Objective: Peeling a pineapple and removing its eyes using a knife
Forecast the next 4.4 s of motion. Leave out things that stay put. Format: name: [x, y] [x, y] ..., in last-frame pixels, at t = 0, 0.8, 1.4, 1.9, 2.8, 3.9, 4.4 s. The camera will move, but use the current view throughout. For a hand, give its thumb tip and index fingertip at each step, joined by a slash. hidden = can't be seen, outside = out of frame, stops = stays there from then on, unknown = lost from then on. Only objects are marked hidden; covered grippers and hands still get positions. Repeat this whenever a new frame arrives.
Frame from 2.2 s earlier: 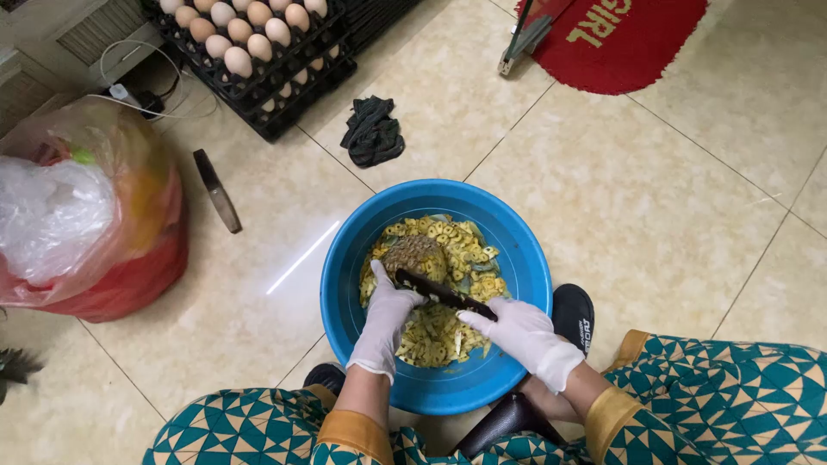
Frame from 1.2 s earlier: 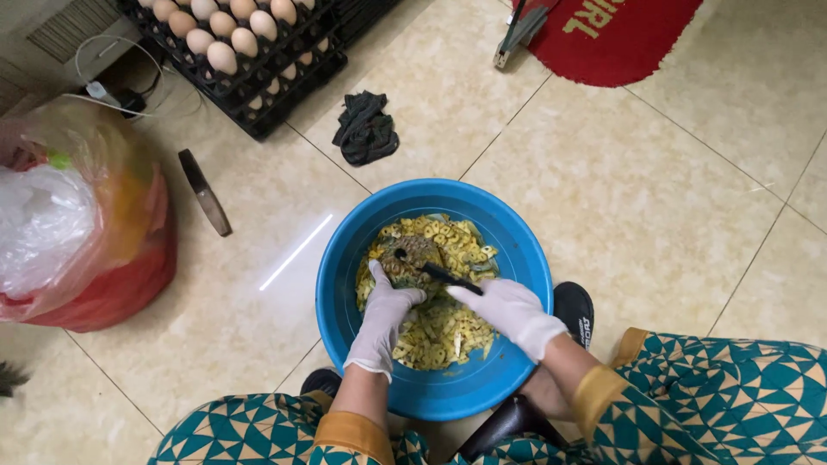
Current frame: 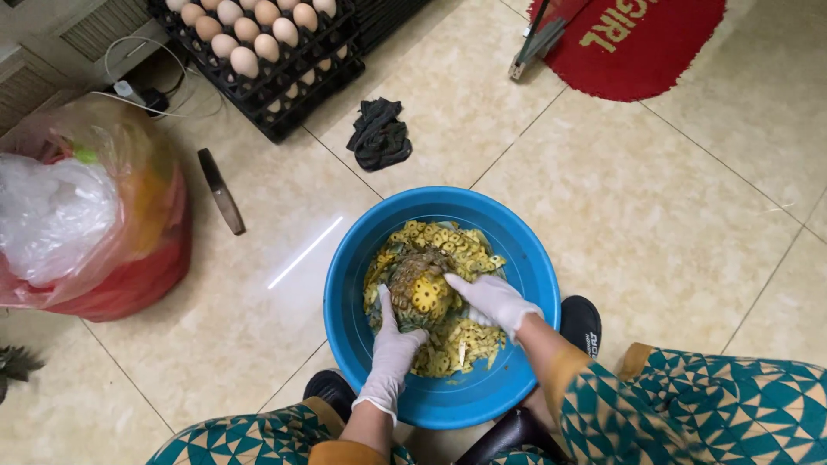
partly peeled pineapple: [420, 288] [418, 289] [415, 277] [419, 271] [417, 281] [421, 283] [416, 275]
large knife with reddish-brown handle: hidden hidden [463, 300] [469, 309] [455, 279] [494, 294] [470, 320]
left hand: [423, 334]/[381, 285] [417, 339]/[377, 289] [424, 313]/[385, 286] [430, 310]/[388, 286] [429, 311]/[387, 287] [432, 316]/[407, 318] [430, 311]/[379, 293]
right hand: [444, 272]/[474, 315] [440, 262]/[463, 304] [465, 308]/[489, 344] [464, 320]/[496, 332] [449, 286]/[476, 306] [483, 279]/[483, 327] [468, 335]/[497, 337]

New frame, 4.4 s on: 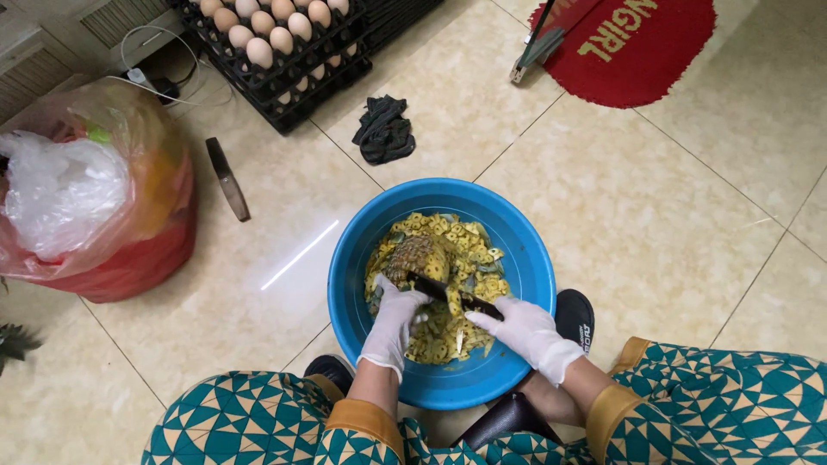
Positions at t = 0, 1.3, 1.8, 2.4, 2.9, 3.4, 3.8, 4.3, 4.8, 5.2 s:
large knife with reddish-brown handle: [470, 302] [462, 286] [464, 286] [446, 264] [444, 251] [442, 248] [449, 260] [458, 275] [468, 292] [463, 286]
left hand: [431, 297]/[381, 280] [431, 303]/[385, 280] [434, 306]/[391, 279] [432, 303]/[391, 278] [431, 305]/[390, 277] [428, 312]/[389, 280] [427, 317]/[383, 275] [425, 323]/[380, 279] [430, 303]/[389, 284] [434, 307]/[392, 288]
right hand: [469, 315]/[496, 321] [454, 294]/[489, 304] [460, 298]/[490, 315] [439, 273]/[472, 298] [441, 254]/[471, 280] [443, 256]/[472, 288] [455, 257]/[478, 296] [445, 246]/[466, 293] [465, 302]/[495, 320] [447, 292]/[483, 298]

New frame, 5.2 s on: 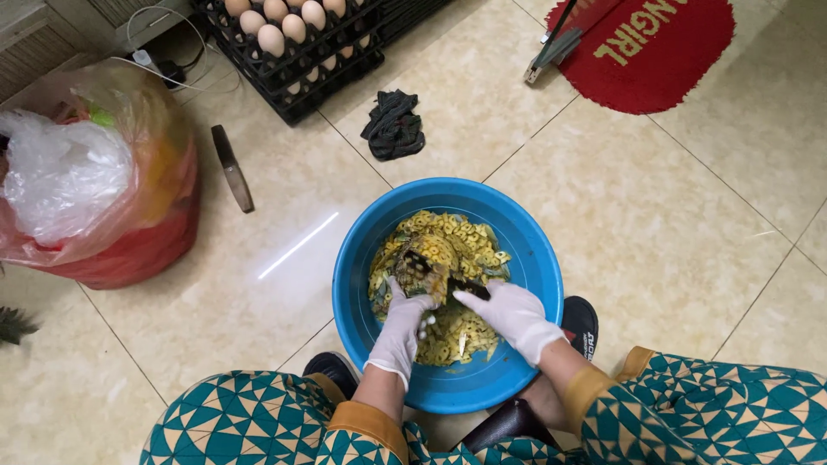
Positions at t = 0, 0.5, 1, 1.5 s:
large knife with reddish-brown handle: [468, 285] [466, 278] [484, 281] [502, 284]
right hand: [453, 291]/[487, 299] [456, 283]/[487, 300] [441, 255]/[472, 291] [498, 273]/[493, 321]

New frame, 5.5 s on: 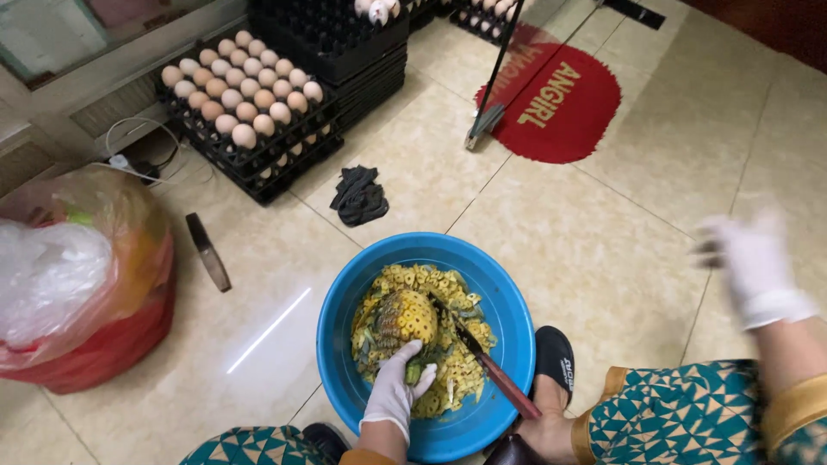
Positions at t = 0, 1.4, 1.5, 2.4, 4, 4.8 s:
large knife with reddish-brown handle: [478, 351] [537, 335] [536, 335] [650, 339] hidden hidden
right hand: [571, 338]/[566, 314] [543, 343]/[541, 349] [539, 338]/[542, 356] [650, 338]/[663, 347] unknown

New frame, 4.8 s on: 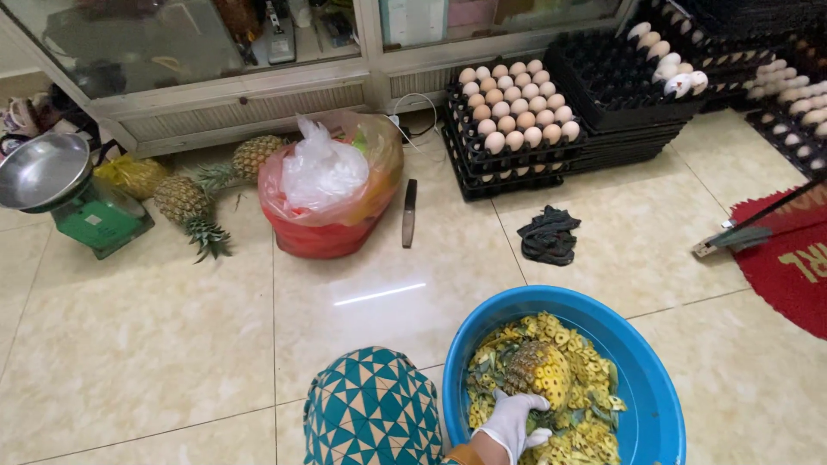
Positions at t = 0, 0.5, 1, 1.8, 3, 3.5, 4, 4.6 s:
partly peeled pineapple: [536, 373] [533, 374] [535, 354] [537, 360] [541, 363] [540, 368] [538, 378] [536, 384]
large knife with reddish-brown handle: hidden hidden [724, 405] [589, 416] [589, 413] [582, 390] [587, 374] [591, 392]
left hand: [545, 405]/[491, 396] [535, 385]/[517, 397] [546, 387]/[486, 360] [549, 406]/[495, 360] [547, 412]/[498, 366] [547, 412]/[502, 368] [542, 423]/[498, 367] [537, 431]/[496, 369]

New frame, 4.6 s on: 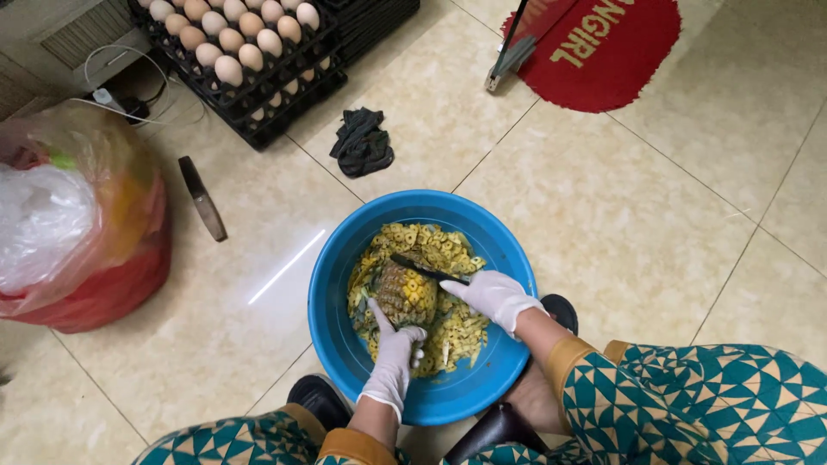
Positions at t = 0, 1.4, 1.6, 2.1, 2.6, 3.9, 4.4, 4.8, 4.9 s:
partly peeled pineapple: [406, 296] [403, 276] [402, 276] [403, 279] [401, 287] [404, 280] [404, 282] [404, 292] [404, 293]
large knife with reddish-brown handle: [445, 278] [452, 308] [449, 305] [443, 303] [427, 279] [452, 305] [443, 286] [430, 272] [435, 277]
left hand: [423, 336]/[368, 304] [416, 313]/[375, 304] [419, 314]/[374, 306] [419, 318]/[376, 309] [422, 319]/[379, 307] [416, 314]/[386, 310] [419, 317]/[391, 309] [418, 323]/[389, 313] [417, 328]/[378, 312]
right hand: [439, 282]/[477, 315] [459, 322]/[486, 324] [452, 318]/[483, 322] [447, 318]/[480, 329] [423, 286]/[456, 296] [454, 318]/[484, 332] [445, 297]/[472, 311] [431, 278]/[458, 293] [433, 282]/[460, 309]

